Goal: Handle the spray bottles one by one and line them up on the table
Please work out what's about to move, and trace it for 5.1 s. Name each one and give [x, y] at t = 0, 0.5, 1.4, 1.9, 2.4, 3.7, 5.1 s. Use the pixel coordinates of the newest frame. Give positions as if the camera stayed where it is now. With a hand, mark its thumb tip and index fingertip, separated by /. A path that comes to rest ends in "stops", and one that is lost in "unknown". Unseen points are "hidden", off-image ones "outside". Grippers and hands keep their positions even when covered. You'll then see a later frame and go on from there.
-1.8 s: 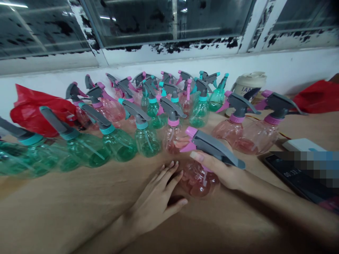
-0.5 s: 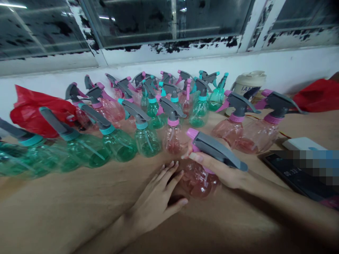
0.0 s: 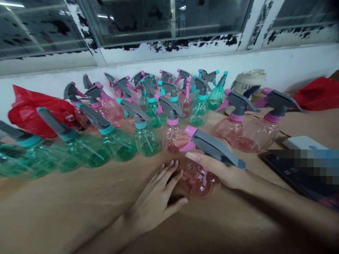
pink spray bottle with grey trigger head: [202, 167] [202, 167] [203, 168] [202, 169] [208, 150] [200, 126] [200, 126]
pink spray bottle with grey trigger head: [231, 123] [231, 123] [231, 123] [231, 123] [231, 123] [230, 125] [234, 189]
left hand: [185, 201]/[182, 174] [186, 201]/[182, 174] [185, 200]/[182, 173] [185, 200]/[183, 173] [184, 199]/[182, 173] [203, 186]/[205, 169] [223, 218]/[212, 167]
right hand: [188, 159]/[179, 149] [188, 156]/[178, 147] [187, 160]/[186, 150] [195, 183]/[196, 158] [201, 161]/[210, 140] [234, 126]/[245, 115] [228, 176]/[216, 163]

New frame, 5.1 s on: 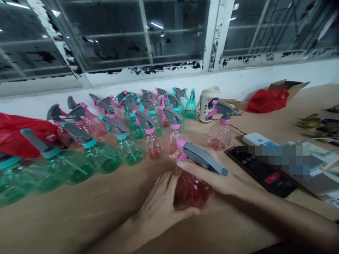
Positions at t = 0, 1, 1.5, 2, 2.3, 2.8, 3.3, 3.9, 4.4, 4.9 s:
pink spray bottle with grey trigger head: [194, 180] [182, 161] stops
left hand: [195, 209]/[184, 167] [173, 199]/[171, 174] [174, 200]/[171, 174] [173, 197]/[171, 174] [172, 195]/[171, 174] unknown
right hand: [179, 166]/[175, 160] [172, 150]/[170, 149] [171, 145]/[172, 153] [171, 145]/[172, 147] [172, 146]/[171, 147] [172, 147]/[170, 147] [172, 147]/[172, 152] [173, 148]/[171, 149] [174, 148]/[169, 145] [173, 146]/[178, 157]

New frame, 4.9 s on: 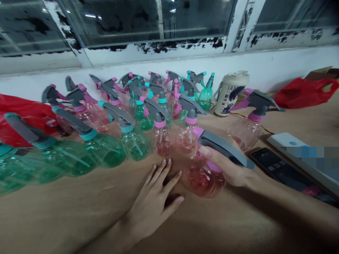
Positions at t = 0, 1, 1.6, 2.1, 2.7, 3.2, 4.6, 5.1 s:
pink spray bottle with grey trigger head: [208, 169] [207, 169] [207, 168] [207, 168] [208, 168] [211, 170] [219, 129] [220, 123]
right hand: [197, 149]/[199, 162] [194, 154]/[187, 152] [195, 150]/[190, 154] [195, 152]/[187, 151] [192, 148]/[192, 156] [194, 161]/[185, 151] [217, 122]/[223, 123] [257, 132]/[254, 132]

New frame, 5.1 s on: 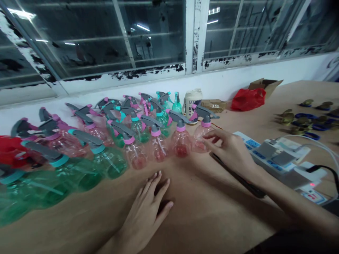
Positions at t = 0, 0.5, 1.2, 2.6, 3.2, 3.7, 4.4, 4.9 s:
pale pink spray bottle with grey trigger head: [204, 133] [204, 134] [203, 181] [173, 181] [161, 176] [159, 172] [158, 176] [157, 176]
left hand: [170, 202]/[169, 181] [187, 185]/[188, 170] [195, 211]/[181, 170] [160, 224]/[159, 186] [160, 217]/[159, 188] unknown
right hand: [203, 139]/[204, 139] [199, 127]/[201, 126] [198, 178]/[203, 173] [160, 169]/[160, 169] [147, 164]/[151, 163] [146, 158]/[147, 160] [144, 165]/[142, 161] [144, 168]/[142, 162]

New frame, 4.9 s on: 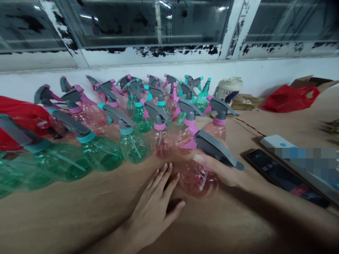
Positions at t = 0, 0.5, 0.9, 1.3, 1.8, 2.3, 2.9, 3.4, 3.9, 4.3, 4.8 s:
pale pink spray bottle with grey trigger head: [201, 169] [203, 169] [203, 169] [203, 168] [204, 169] [204, 169] [205, 169] [205, 170] [205, 170] [206, 170] [208, 172]
right hand: [191, 158]/[183, 149] [190, 154]/[190, 155] [189, 156]/[183, 148] [189, 158]/[185, 151] [187, 157]/[194, 161] [188, 158]/[183, 151] [188, 156]/[192, 158] [189, 158]/[201, 163] [189, 158]/[183, 149] [188, 158]/[195, 160] [188, 160]/[194, 160]

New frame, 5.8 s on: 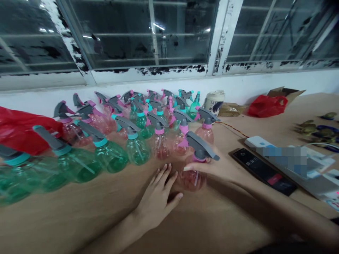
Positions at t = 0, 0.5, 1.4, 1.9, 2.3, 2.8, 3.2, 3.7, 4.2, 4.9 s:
pale pink spray bottle with grey trigger head: [194, 165] [194, 165] [236, 130] [224, 131] [225, 131] [224, 137] [224, 137] hidden hidden hidden
left hand: [180, 194]/[176, 174] [179, 191]/[176, 174] [197, 192]/[195, 177] [199, 189]/[199, 173] [199, 190]/[199, 174] [177, 206]/[179, 183] [67, 251]/[81, 219] outside unknown
right hand: [185, 166]/[183, 144] [193, 173]/[194, 156] [240, 126]/[235, 122] [226, 125]/[223, 122] [227, 126]/[225, 121] [201, 184]/[196, 176] [104, 222]/[98, 221] [37, 251]/outside outside outside/[48, 244]

